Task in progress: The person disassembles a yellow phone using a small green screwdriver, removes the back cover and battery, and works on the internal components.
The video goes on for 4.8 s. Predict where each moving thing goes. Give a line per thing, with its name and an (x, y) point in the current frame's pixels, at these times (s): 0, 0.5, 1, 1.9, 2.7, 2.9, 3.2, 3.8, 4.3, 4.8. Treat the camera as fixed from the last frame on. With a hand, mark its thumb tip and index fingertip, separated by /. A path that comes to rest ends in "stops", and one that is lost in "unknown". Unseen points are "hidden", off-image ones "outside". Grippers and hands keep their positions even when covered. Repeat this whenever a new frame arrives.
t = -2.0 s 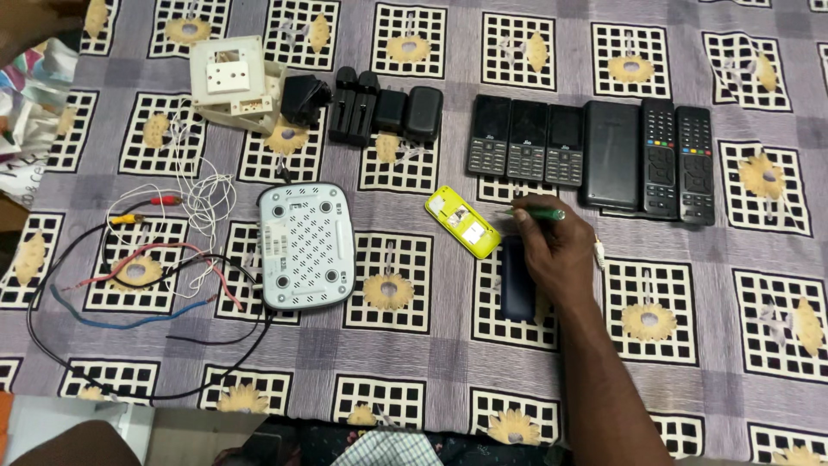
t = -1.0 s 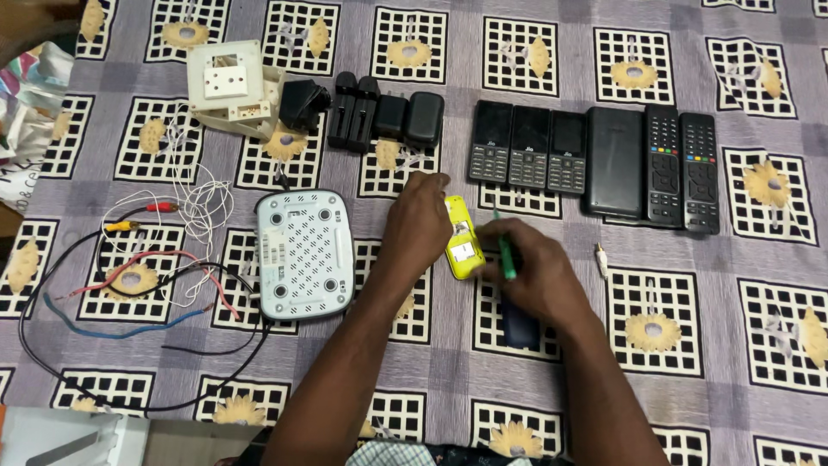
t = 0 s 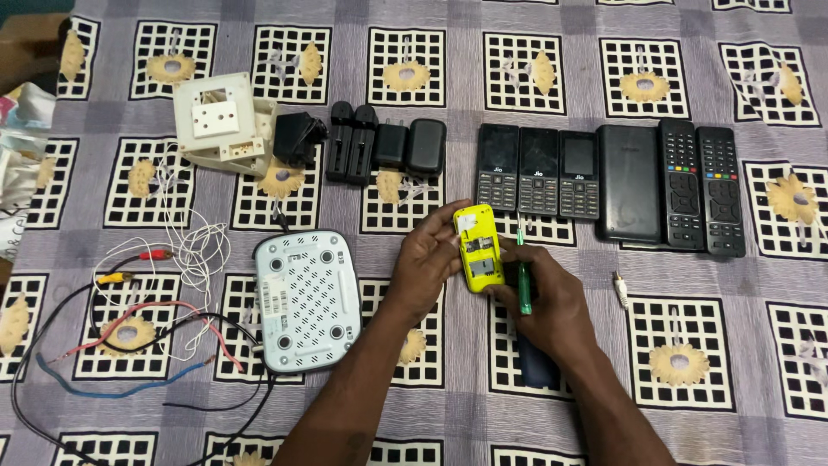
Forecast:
yellow phone with blue keypad front: (479, 247) (479, 251) (481, 260) (505, 288) (503, 287) (503, 288) (507, 299) (493, 296) (488, 292) (482, 272)
small green screwdriver: (523, 274) (531, 274) (531, 274) (534, 283) (535, 290) (532, 289) (537, 281) (592, 267) (815, 283) (615, 247)
small white paper scrap: (466, 221) (464, 220) (471, 229) (499, 259) (502, 261) (503, 262) (504, 262) hidden hidden hidden
left hand: (460, 236)/(468, 202) (458, 237)/(465, 198) (465, 241)/(474, 209) (485, 265)/(497, 239) (490, 272)/(495, 246) (490, 272)/(495, 247) (488, 277)/(498, 248) (477, 269)/(494, 246) (467, 267)/(489, 241) (455, 252)/(475, 223)
right hand: (488, 288)/(506, 255) (493, 294)/(509, 252) (496, 293)/(508, 258) (499, 271)/(516, 260) (506, 278)/(517, 267) (506, 276)/(516, 269) (512, 273)/(523, 261) (574, 255)/(574, 246) outside (596, 245)/(576, 258)

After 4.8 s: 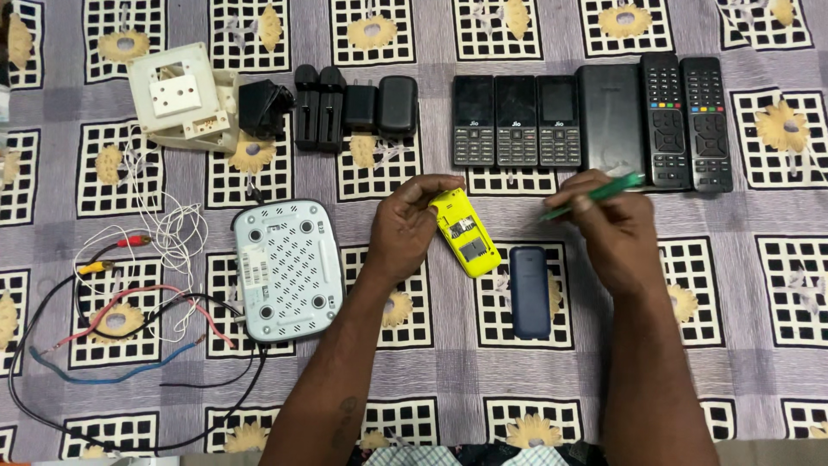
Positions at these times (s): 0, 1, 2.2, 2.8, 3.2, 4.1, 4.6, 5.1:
small green screwdriver: (598, 194) (548, 208) (522, 229) (523, 224) (520, 223) stops
left hand: (436, 215)/(453, 183) (435, 215)/(453, 184) (451, 224)/(464, 188) stops
right hand: (578, 194)/(559, 209) (542, 221)/(540, 169) (498, 247)/(493, 227) stops

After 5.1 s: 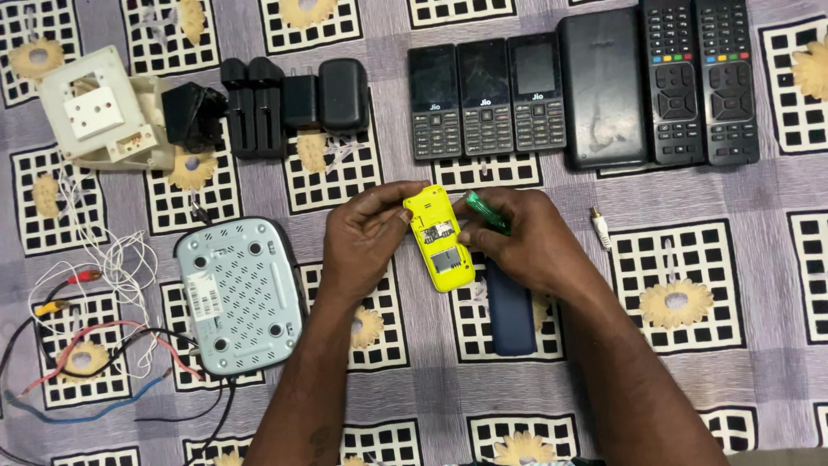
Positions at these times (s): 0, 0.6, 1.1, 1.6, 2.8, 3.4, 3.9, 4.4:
yellow phone with blue keypad front: (440, 238) (435, 232) (418, 236) (391, 245) (405, 259) (431, 234) (431, 233) (439, 223)
small green screwdriver: (485, 211) (487, 207) (475, 219) (470, 237) (430, 239) (477, 199) (453, 215) (472, 195)
dark blue phone back cover: (511, 308) (511, 308) (511, 308) (501, 310) (498, 333) (499, 315) stops
left hand: (408, 213)/(416, 184) (411, 205)/(420, 178) (422, 213)/(427, 175) (391, 196)/(416, 169) (391, 197)/(414, 150) (392, 196)/(437, 162) (430, 208)/(427, 169) (422, 203)/(441, 174)
right hand: (463, 235)/(460, 208) (459, 235)/(459, 219) (460, 244)/(438, 213) (451, 256)/(433, 240) (414, 255)/(433, 216) (449, 218)/(459, 195) (439, 237)/(436, 222) (454, 220)/(449, 201)

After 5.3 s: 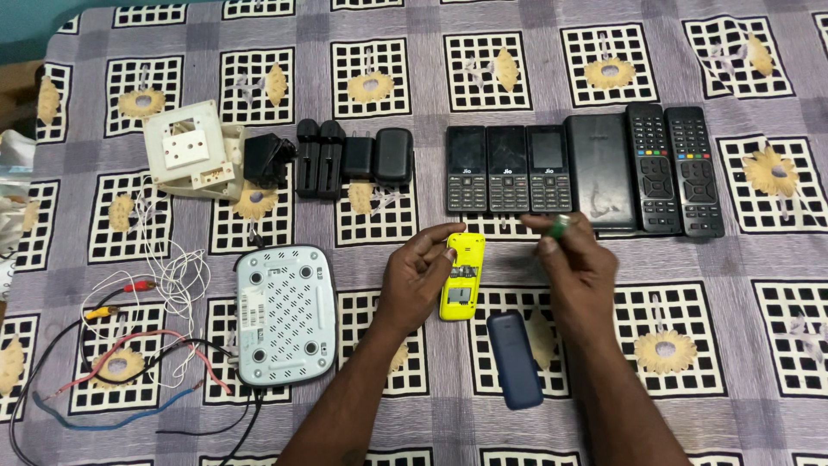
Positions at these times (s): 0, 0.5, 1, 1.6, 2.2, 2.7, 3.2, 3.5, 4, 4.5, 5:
small green screwdriver: (554, 232) (539, 249) (523, 256) (520, 257) (520, 259) (514, 255) (513, 253) (516, 255) (546, 241) (559, 240) (516, 269)
right hand: (539, 237)/(526, 229) (531, 249)/(548, 237) (513, 255)/(530, 245) (510, 257)/(522, 235) (514, 265)/(519, 245) (508, 258)/(521, 237) (512, 257)/(519, 233) (511, 257)/(528, 235) (550, 245)/(570, 228) (553, 240)/(553, 219) (488, 278)/(487, 255)

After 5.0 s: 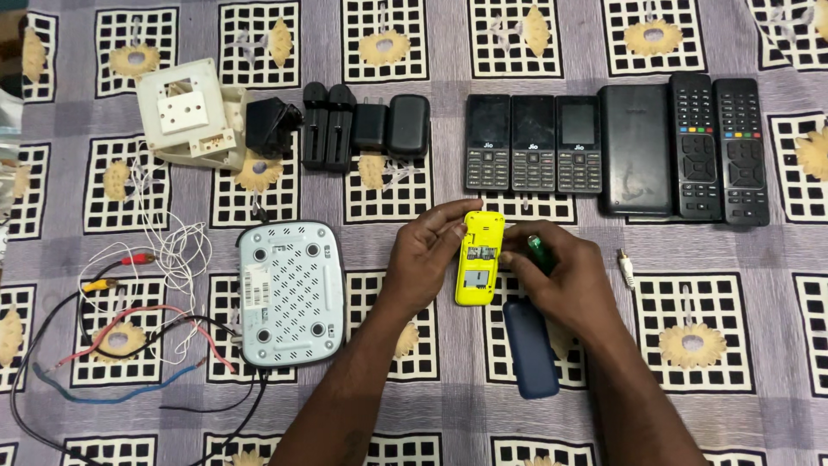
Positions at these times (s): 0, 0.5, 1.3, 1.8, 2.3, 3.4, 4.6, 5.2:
small green screwdriver: (538, 250) (537, 246) (535, 247) (554, 233) hidden (543, 236) (529, 245) (535, 239)
left hand: (464, 227)/(478, 204) (466, 228)/(480, 209) (464, 229)/(477, 205) (461, 225)/(478, 206) (453, 267)/(474, 269) (444, 272)/(480, 262) (450, 278)/(484, 259) (448, 281)/(481, 260)
right hand: (508, 258)/(507, 233) (501, 262)/(503, 212) (501, 258)/(507, 217) (529, 237)/(528, 218) (575, 210)/(549, 227) (559, 217)/(551, 219) (525, 234)/(527, 237) (526, 234)/(536, 227)

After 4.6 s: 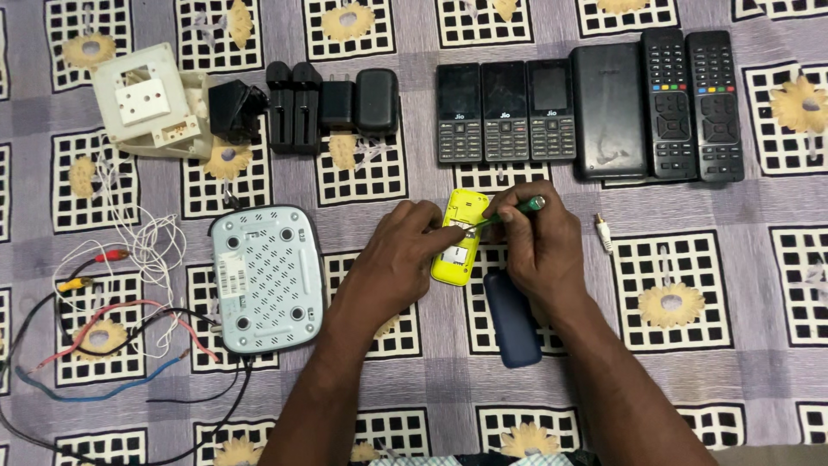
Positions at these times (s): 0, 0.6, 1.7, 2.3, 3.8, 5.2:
right hand: (503, 204)/(505, 206) (503, 203)/(514, 195) (494, 214)/(505, 208) (480, 223)/(491, 220) (506, 205)/(517, 200) (512, 202)/(521, 200)

